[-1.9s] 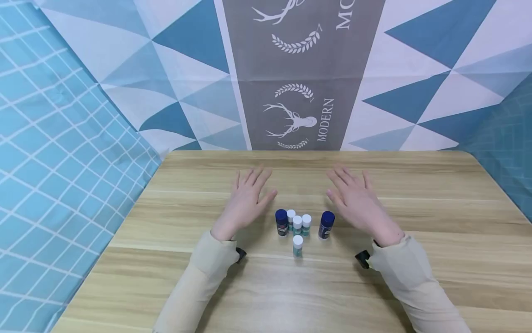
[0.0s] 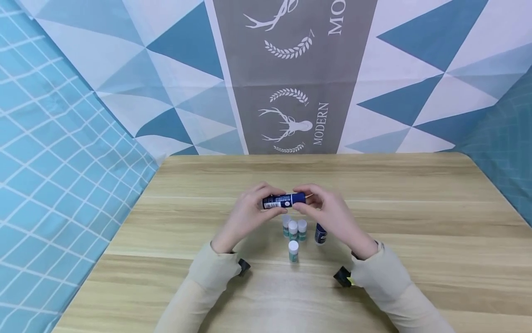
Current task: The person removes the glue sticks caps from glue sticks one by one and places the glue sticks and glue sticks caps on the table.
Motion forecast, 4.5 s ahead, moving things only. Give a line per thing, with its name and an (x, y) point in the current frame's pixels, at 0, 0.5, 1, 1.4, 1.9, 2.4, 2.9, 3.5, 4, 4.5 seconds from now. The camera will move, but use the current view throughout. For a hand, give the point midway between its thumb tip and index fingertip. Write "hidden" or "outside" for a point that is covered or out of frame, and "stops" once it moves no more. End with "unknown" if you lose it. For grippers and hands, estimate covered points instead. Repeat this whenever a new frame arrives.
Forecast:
dark blue glue stick: (278, 202) (280, 199) (281, 198) (280, 197) (280, 196) (277, 192) (268, 187) (260, 183) (256, 178) (254, 180)
dark blue cap: (298, 198) (303, 195) (304, 195) (305, 194) (308, 192) (312, 189) (321, 184) (334, 177) (341, 176) (342, 181)
left hand: (281, 204) (284, 200) (285, 200) (284, 199) (281, 196) (277, 193) (268, 188) (259, 182) (252, 179) (250, 180)
right hand: (290, 198) (298, 196) (299, 196) (300, 195) (303, 194) (306, 191) (316, 184) (329, 176) (336, 173) (337, 179)

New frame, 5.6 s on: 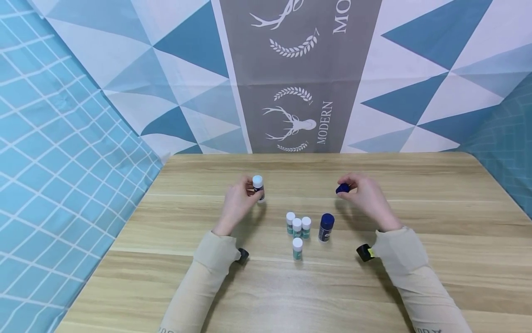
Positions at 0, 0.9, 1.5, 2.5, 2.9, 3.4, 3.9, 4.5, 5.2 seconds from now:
dark blue cap: (343, 189) (345, 195) (344, 200) stops
left hand: (254, 188) (255, 194) (255, 194) (255, 193) (253, 184) (264, 186) (284, 206) (293, 222) (293, 228)
right hand: (337, 188) (339, 197) (338, 202) (338, 202) (338, 193) (319, 189) (299, 203) (290, 211) (287, 221)

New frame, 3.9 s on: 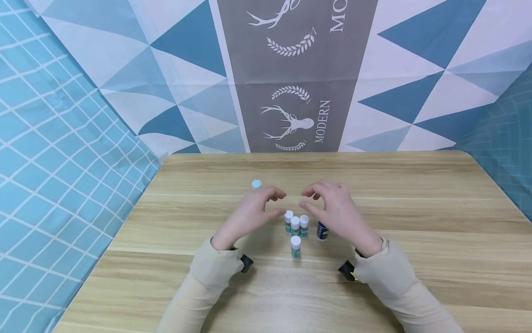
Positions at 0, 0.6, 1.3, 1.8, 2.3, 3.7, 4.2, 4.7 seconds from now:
small teal glue stick: (288, 228) (288, 228) (288, 228) (288, 229) (286, 225) (284, 205) stops
small white cap: (288, 216) (288, 216) (288, 216) (289, 220) (292, 217) (299, 200) stops
left hand: (282, 204) (291, 220) (291, 226) (288, 233) (287, 231) (286, 212) stops
right hand: (297, 201) (288, 210) (285, 219) (282, 222) (283, 219) (290, 204) stops

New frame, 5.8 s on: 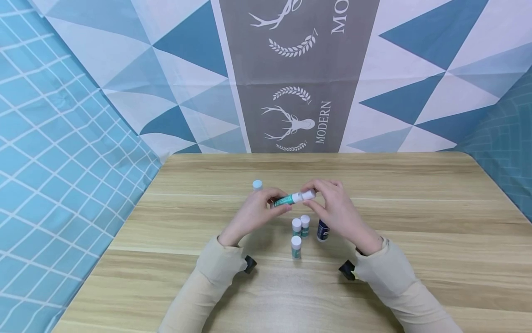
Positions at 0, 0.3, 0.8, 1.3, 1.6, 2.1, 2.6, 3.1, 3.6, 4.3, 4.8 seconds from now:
small teal glue stick: (288, 200) (287, 198) (284, 197) (283, 196) (280, 197) (276, 198) stops
small white cap: (308, 195) (317, 189) (325, 183) (328, 186) (328, 190) (328, 198) (330, 204) stops
left hand: (286, 206) (285, 205) (283, 202) (281, 203) (278, 205) (273, 203) (272, 206) (272, 207) (271, 207) (271, 208) (267, 213)
right hand: (299, 198) (307, 191) (315, 184) (319, 187) (319, 192) (321, 199) (323, 206) (323, 208) (322, 208) (324, 207) (323, 201)

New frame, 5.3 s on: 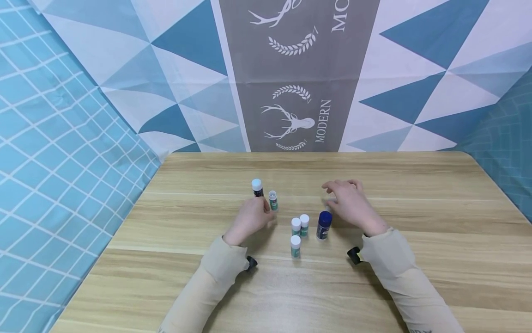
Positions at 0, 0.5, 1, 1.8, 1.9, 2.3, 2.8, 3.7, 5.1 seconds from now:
small teal glue stick: (296, 232) (296, 232) (296, 232) (296, 232) (296, 232) (295, 229) (288, 216) (283, 206) (284, 206)
small white cap: (296, 223) (296, 223) (296, 223) (296, 223) (296, 223) (297, 220) (296, 210) (301, 203) (302, 203)
left hand: (268, 216) (282, 214) (288, 224) (293, 232) (293, 233) (293, 231) (285, 219) (287, 209) (287, 208)
right hand: (320, 195) (310, 191) (296, 214) (289, 226) (289, 227) (289, 223) (289, 214) (291, 206) (293, 206)

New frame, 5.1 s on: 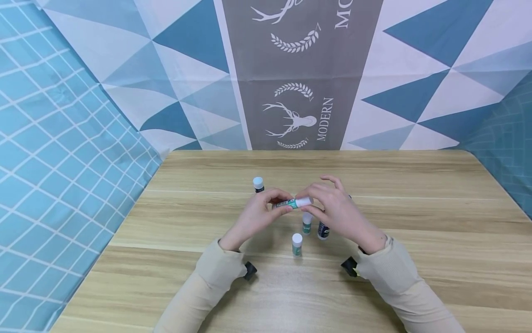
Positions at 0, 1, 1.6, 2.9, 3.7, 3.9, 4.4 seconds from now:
small teal glue stick: (286, 204) (287, 201) (273, 188) (243, 184) (245, 190) stops
small white cap: (303, 202) (313, 195) (332, 178) (361, 176) (361, 194) stops
left hand: (288, 206) (285, 203) (268, 190) (236, 183) (238, 190) stops
right hand: (295, 204) (302, 199) (322, 180) (354, 178) (358, 196) stops

